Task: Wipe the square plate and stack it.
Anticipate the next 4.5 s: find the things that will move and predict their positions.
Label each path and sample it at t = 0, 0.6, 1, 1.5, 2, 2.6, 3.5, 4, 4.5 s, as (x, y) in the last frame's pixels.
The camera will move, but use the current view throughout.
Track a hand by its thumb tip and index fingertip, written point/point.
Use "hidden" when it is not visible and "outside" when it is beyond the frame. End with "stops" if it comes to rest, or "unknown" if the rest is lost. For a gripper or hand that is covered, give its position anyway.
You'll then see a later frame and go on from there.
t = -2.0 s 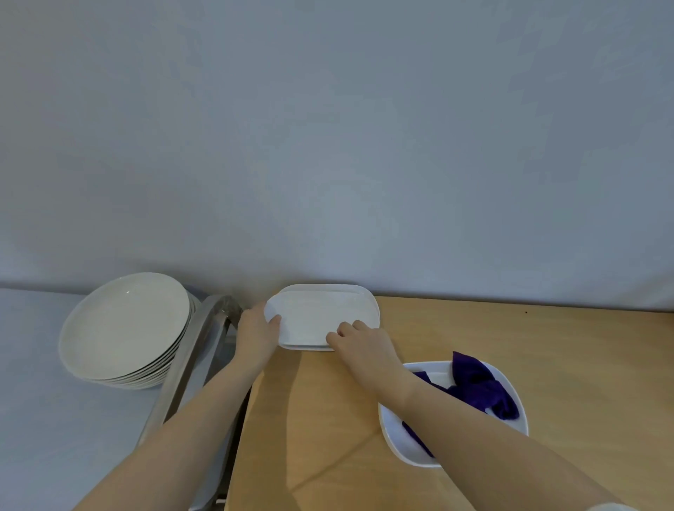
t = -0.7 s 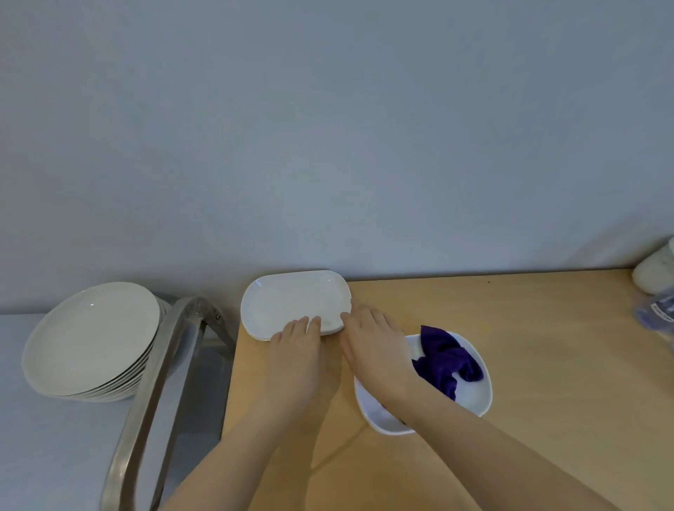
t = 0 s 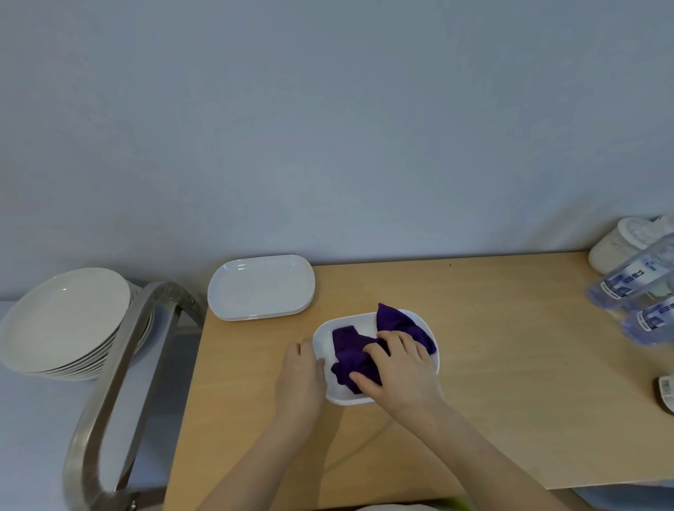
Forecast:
purple cloth: (377, 346) (382, 345) (386, 326) (344, 339) (385, 343) (395, 325) (398, 345) (403, 344) (412, 346)
white square plate: (376, 356) (376, 357) (374, 355) (372, 349) (378, 356) (379, 354) (367, 351) (294, 321) (287, 321)
left hand: (317, 356)/(313, 336) (315, 359)/(317, 335) (311, 362)/(317, 333) (299, 356)/(317, 337) (311, 362)/(328, 334) (308, 345)/(318, 316) (304, 351)/(306, 329) (226, 322)/(227, 301) (220, 326)/(220, 306)
right hand: (356, 375)/(372, 369) (355, 385)/(359, 365) (354, 334)/(368, 327) (314, 382)/(317, 360) (373, 397)/(368, 372) (375, 369)/(384, 337) (411, 376)/(401, 348) (382, 377)/(382, 352) (324, 363)/(320, 330)

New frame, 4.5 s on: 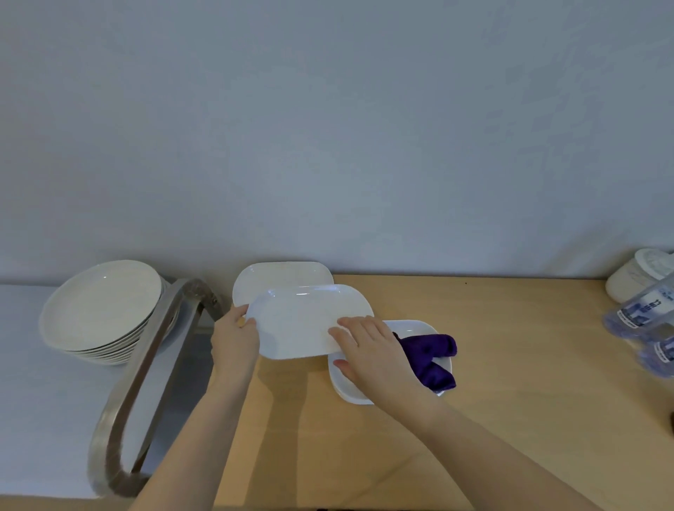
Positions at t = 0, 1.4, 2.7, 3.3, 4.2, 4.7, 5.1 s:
purple cloth: (427, 358) (427, 358) (427, 358) (402, 355) (361, 347) (373, 360) (394, 359)
white square plate: (309, 320) (282, 287) stops
left hand: (246, 321)/(247, 303) (263, 337)/(272, 317) (288, 345)/(292, 323) (338, 362)/(333, 339) (329, 369)/(339, 334) (330, 360)/(341, 334) (329, 357)/(340, 334)
right hand: (340, 365)/(339, 332) (304, 344)/(293, 314) (316, 327)/(315, 311) (380, 396)/(395, 355) (343, 366)/(345, 342) (351, 390)/(359, 359) (370, 398)/(371, 378)

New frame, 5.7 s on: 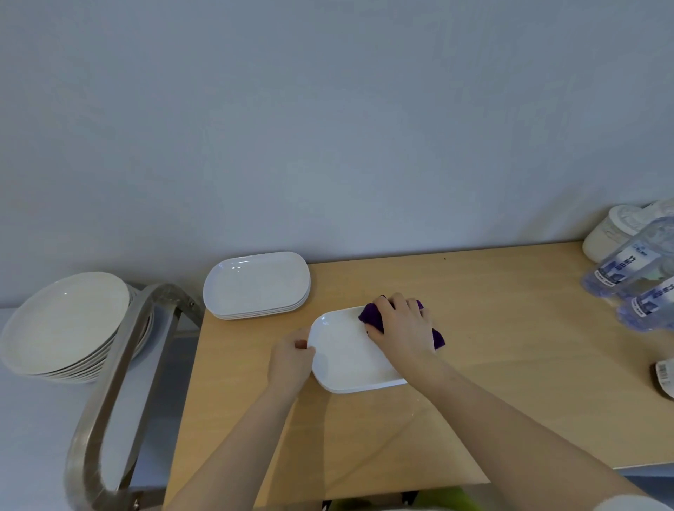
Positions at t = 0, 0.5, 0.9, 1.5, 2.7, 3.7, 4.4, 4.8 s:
purple cloth: (392, 317) (346, 325) (393, 324) (360, 346) (374, 327) (396, 338) stops
white square plate: (369, 348) (372, 348) (373, 348) (371, 349) (361, 346) (259, 314) (262, 294) (257, 290)
left hand: (307, 355)/(328, 330) (310, 349)/(318, 324) (307, 349)/(315, 328) (318, 347)/(311, 341) (292, 335)/(295, 339) (189, 317)/(193, 315) (208, 292)/(197, 286) (232, 347)/(241, 331)
right hand: (370, 319)/(378, 303) (321, 341)/(326, 321) (372, 333)/(382, 315) (329, 377)/(336, 364) (364, 327)/(365, 317) (298, 348)/(305, 314) (318, 338)/(277, 308) (292, 339)/(270, 310)

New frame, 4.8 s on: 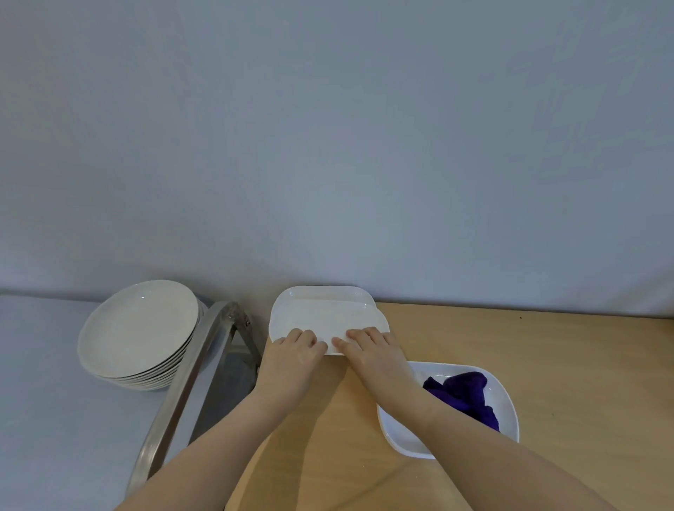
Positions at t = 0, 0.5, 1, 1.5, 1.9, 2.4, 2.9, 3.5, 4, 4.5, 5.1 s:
purple cloth: (467, 397) (467, 397) (467, 397) (467, 397) (434, 397) (446, 398) (430, 374) (399, 392) (408, 400) (465, 403) (408, 373)
white square plate: (329, 326) (322, 312) (321, 310) (326, 313) (347, 325) stops
left hand: (296, 382)/(309, 367) (295, 371)/(306, 356) (308, 367)/(309, 350) (331, 349)/(327, 344) (394, 403)/(392, 388) (385, 410)/(382, 389) (380, 408)/(392, 398) (381, 415)/(397, 399) (384, 389)/(382, 388) (377, 389)/(379, 387) (372, 388)/(383, 398)
right hand: (355, 382)/(338, 348) (344, 361)/(335, 338) (342, 356)/(334, 348) (356, 344)/(348, 323) (427, 383)/(426, 368) (445, 444)/(462, 419) (433, 376)/(440, 363) (397, 412)/(403, 397) (403, 438)/(407, 423) (464, 409)/(472, 386) (400, 384)/(404, 367)

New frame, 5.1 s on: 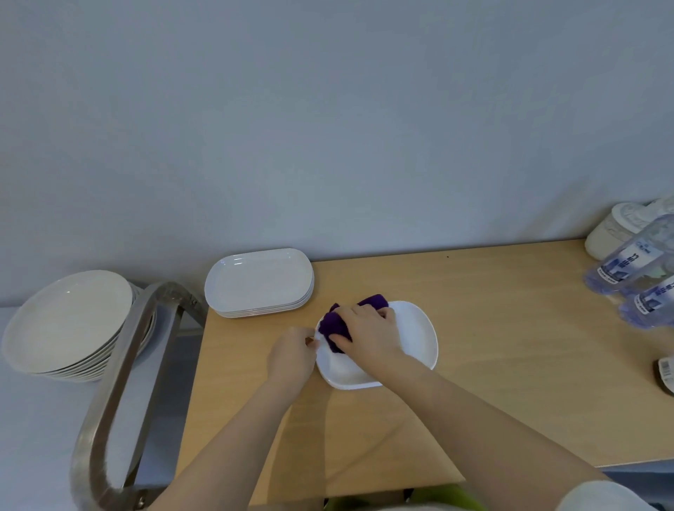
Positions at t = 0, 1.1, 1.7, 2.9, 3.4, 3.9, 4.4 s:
purple cloth: (347, 321) (391, 342) (398, 324) (405, 329) stops
white square plate: (376, 345) (376, 345) (361, 341) (272, 302) (263, 289) (255, 283) (254, 278)
left hand: (308, 339)/(320, 346) (332, 352)/(316, 338) (299, 333)/(298, 325) (206, 304)/(210, 294) (198, 286)/(207, 286) (243, 343)/(251, 323) (246, 337)/(252, 312)
right hand: (331, 330)/(336, 315) (390, 383)/(390, 351) (408, 359)/(407, 335) (322, 346)/(320, 311) (318, 332)/(287, 301) (299, 327)/(279, 302) (284, 302)/(276, 291)

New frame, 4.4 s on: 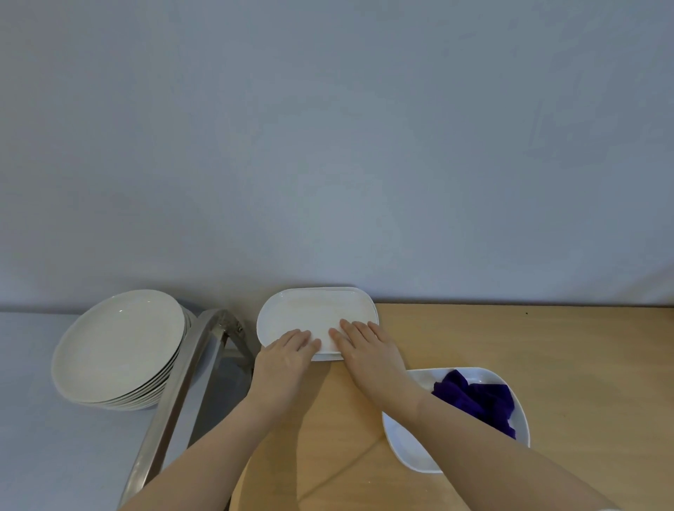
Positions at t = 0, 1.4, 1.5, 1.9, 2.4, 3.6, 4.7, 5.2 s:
purple cloth: (477, 401) (447, 396) (449, 396) (455, 393) (394, 386) (464, 400) (437, 383) (443, 417)
left hand: (301, 384)/(310, 357) (395, 406)/(384, 384) (392, 412)/(383, 391) (383, 409)/(383, 389) (371, 420)/(398, 405) (386, 409)/(410, 406) (392, 421)/(385, 405) (380, 423)/(387, 414)
right hand: (347, 351)/(335, 335) (441, 417)/(457, 387) (446, 432)/(462, 399) (462, 397)/(476, 384) (397, 410)/(402, 401) (475, 403)/(477, 391) (444, 391)/(448, 374) (450, 449)/(437, 415)

